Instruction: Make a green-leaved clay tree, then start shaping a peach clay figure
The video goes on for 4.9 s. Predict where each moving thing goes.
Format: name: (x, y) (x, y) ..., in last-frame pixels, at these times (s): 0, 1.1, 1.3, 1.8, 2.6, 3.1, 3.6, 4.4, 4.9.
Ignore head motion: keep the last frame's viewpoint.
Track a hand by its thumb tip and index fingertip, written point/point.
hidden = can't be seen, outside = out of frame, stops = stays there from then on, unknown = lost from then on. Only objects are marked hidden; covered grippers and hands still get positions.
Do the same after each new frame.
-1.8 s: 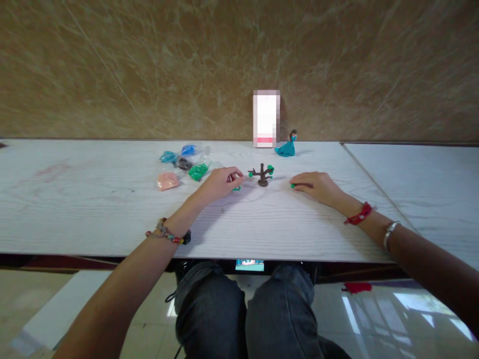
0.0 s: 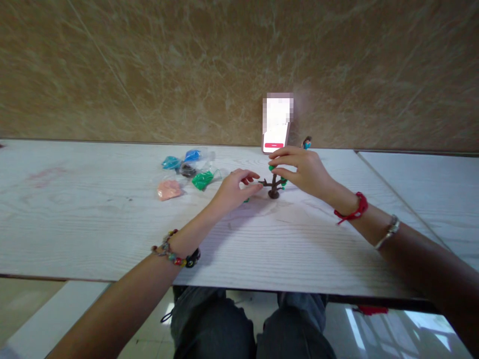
small green clay leaf: (272, 168) (265, 173) (265, 175) (266, 177) (269, 185) stops
left hand: (262, 185)/(260, 179) (257, 182)/(259, 184) (258, 182)/(260, 184) (258, 182)/(260, 183) (268, 187)/(266, 185) (265, 190)/(265, 185) (264, 192)/(266, 185) (264, 194)/(267, 185) (248, 198)/(247, 188)
right hand: (273, 170)/(267, 170) (268, 173)/(261, 177) (268, 175)/(261, 178) (269, 176)/(262, 179) (271, 184)/(268, 187) (270, 188)/(269, 190) (267, 189)/(267, 189) (267, 186)/(271, 188) (273, 190)/(277, 190)

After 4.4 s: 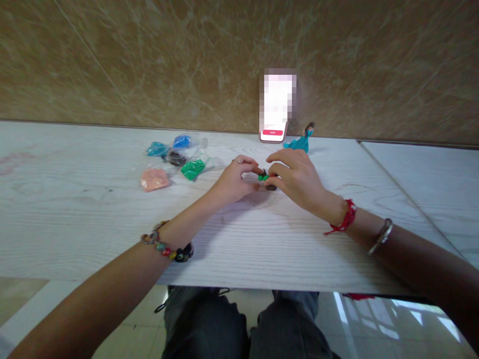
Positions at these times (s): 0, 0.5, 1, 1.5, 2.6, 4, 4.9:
green clay piece: (239, 193) (239, 193) (242, 198) (248, 205) hidden hidden (236, 192)
left hand: (261, 186)/(264, 176) (243, 190)/(242, 178) (242, 202)/(241, 200) (247, 204)/(247, 203) (240, 192)/(234, 187) (255, 179)/(253, 180) (258, 177)/(256, 180)
right hand: (264, 177)/(269, 179) (271, 181)/(275, 182) (254, 213)/(251, 203) (250, 205)/(247, 202) (256, 210)/(251, 210) (261, 169)/(258, 173) (257, 172)/(255, 175)

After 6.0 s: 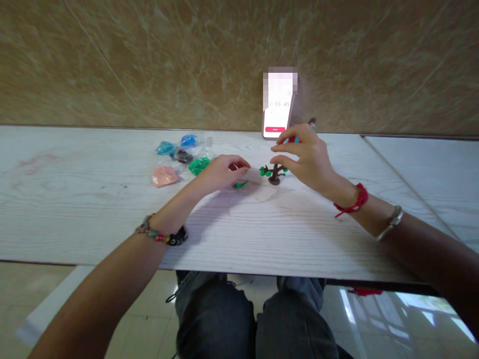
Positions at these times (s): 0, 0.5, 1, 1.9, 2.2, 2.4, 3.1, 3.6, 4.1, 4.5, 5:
green clay piece: (239, 185) (241, 179) (258, 190) (258, 189) (242, 185) (243, 187) (255, 192) (228, 177) (238, 188) stops
left hand: (249, 173)/(249, 172) (240, 182)/(236, 183) (256, 194)/(252, 198) (253, 192)/(249, 197) (241, 188)/(238, 186) (248, 195)/(245, 187) (251, 194)/(250, 195) (223, 177)/(223, 177) (249, 174)/(252, 168) (254, 169)/(256, 167) (262, 174)/(266, 171)
right hand: (272, 154)/(270, 155) (282, 169)/(279, 169) (267, 197)/(264, 189) (272, 185)/(269, 186) (283, 166)/(285, 168) (271, 180)/(270, 174) (257, 196)/(258, 199) (278, 173)/(271, 170) (278, 162)/(273, 163) (275, 161)/(274, 167) (268, 166)/(263, 172)

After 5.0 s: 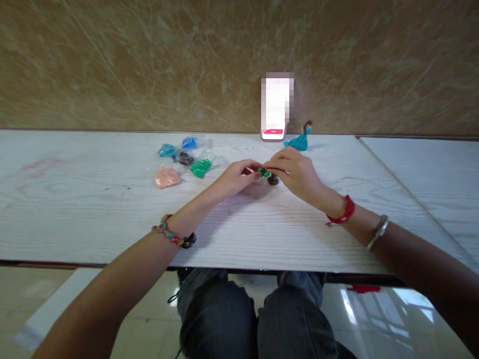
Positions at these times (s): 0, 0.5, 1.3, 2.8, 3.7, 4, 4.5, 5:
green clay piece: (239, 188) (239, 188) (239, 188) (239, 188) (239, 188) (239, 188) (239, 188) (250, 191)
left hand: (261, 174)/(265, 172) (262, 173)/(265, 172) (257, 178)/(266, 172) (266, 176)/(261, 173) (262, 171)/(260, 171) (262, 170)/(261, 171) (246, 183)/(245, 174) (247, 192)/(246, 184)
right hand: (267, 167)/(262, 172) (268, 166)/(264, 169) (270, 163)/(265, 163) (277, 177)/(273, 158) (277, 179)/(272, 160) (277, 178)/(271, 160) (283, 167)/(280, 151) (265, 207)/(261, 206)

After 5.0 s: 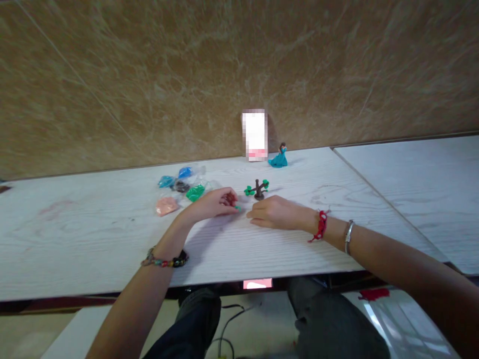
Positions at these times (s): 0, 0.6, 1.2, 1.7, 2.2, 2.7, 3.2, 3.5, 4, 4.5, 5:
green clay piece: (239, 209) (239, 217) (239, 217) (239, 217) (239, 217) (244, 216) (247, 218) hidden hidden hidden hidden
left hand: (236, 210)/(235, 203) (252, 196)/(250, 187) (255, 191)/(254, 188) (255, 191)/(254, 187) (235, 219)/(233, 209) (240, 220)/(239, 217) (232, 203)/(229, 202) (232, 202)/(230, 202) (233, 201)/(232, 200) (235, 200)/(235, 199) (237, 200)/(237, 197)
right hand: (252, 222)/(250, 221) (263, 194)/(259, 164) (258, 190)/(252, 171) (258, 192)/(253, 170) (264, 190)/(258, 177) (245, 222)/(241, 218) (248, 221)/(250, 219) (249, 225)/(249, 225) (255, 219)/(252, 223) (260, 215)/(262, 220) (270, 212)/(267, 216)

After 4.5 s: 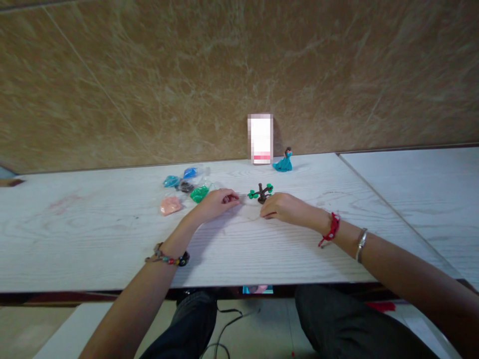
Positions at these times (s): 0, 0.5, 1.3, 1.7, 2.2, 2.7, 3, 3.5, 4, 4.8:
green clay piece: hidden hidden (276, 216) (276, 216) (276, 216) (276, 216) (276, 214) (271, 209) (267, 195) (264, 194)
left hand: (239, 203)/(239, 202) (241, 204)/(241, 200) (254, 198)/(252, 195) (254, 197)/(254, 195) (254, 198)/(254, 195) (248, 190)/(250, 190) (248, 190)/(250, 190) (240, 190)/(240, 192) (249, 186)/(257, 189) (252, 183)/(263, 195)
right hand: (263, 219)/(266, 225) (274, 217)/(271, 221) (263, 197)/(261, 193) (262, 198)/(261, 193) (263, 200)/(260, 191) (278, 217)/(271, 216) (276, 217)/(275, 220) (269, 211)/(267, 210) (267, 197)/(265, 197) (261, 199)/(269, 200)

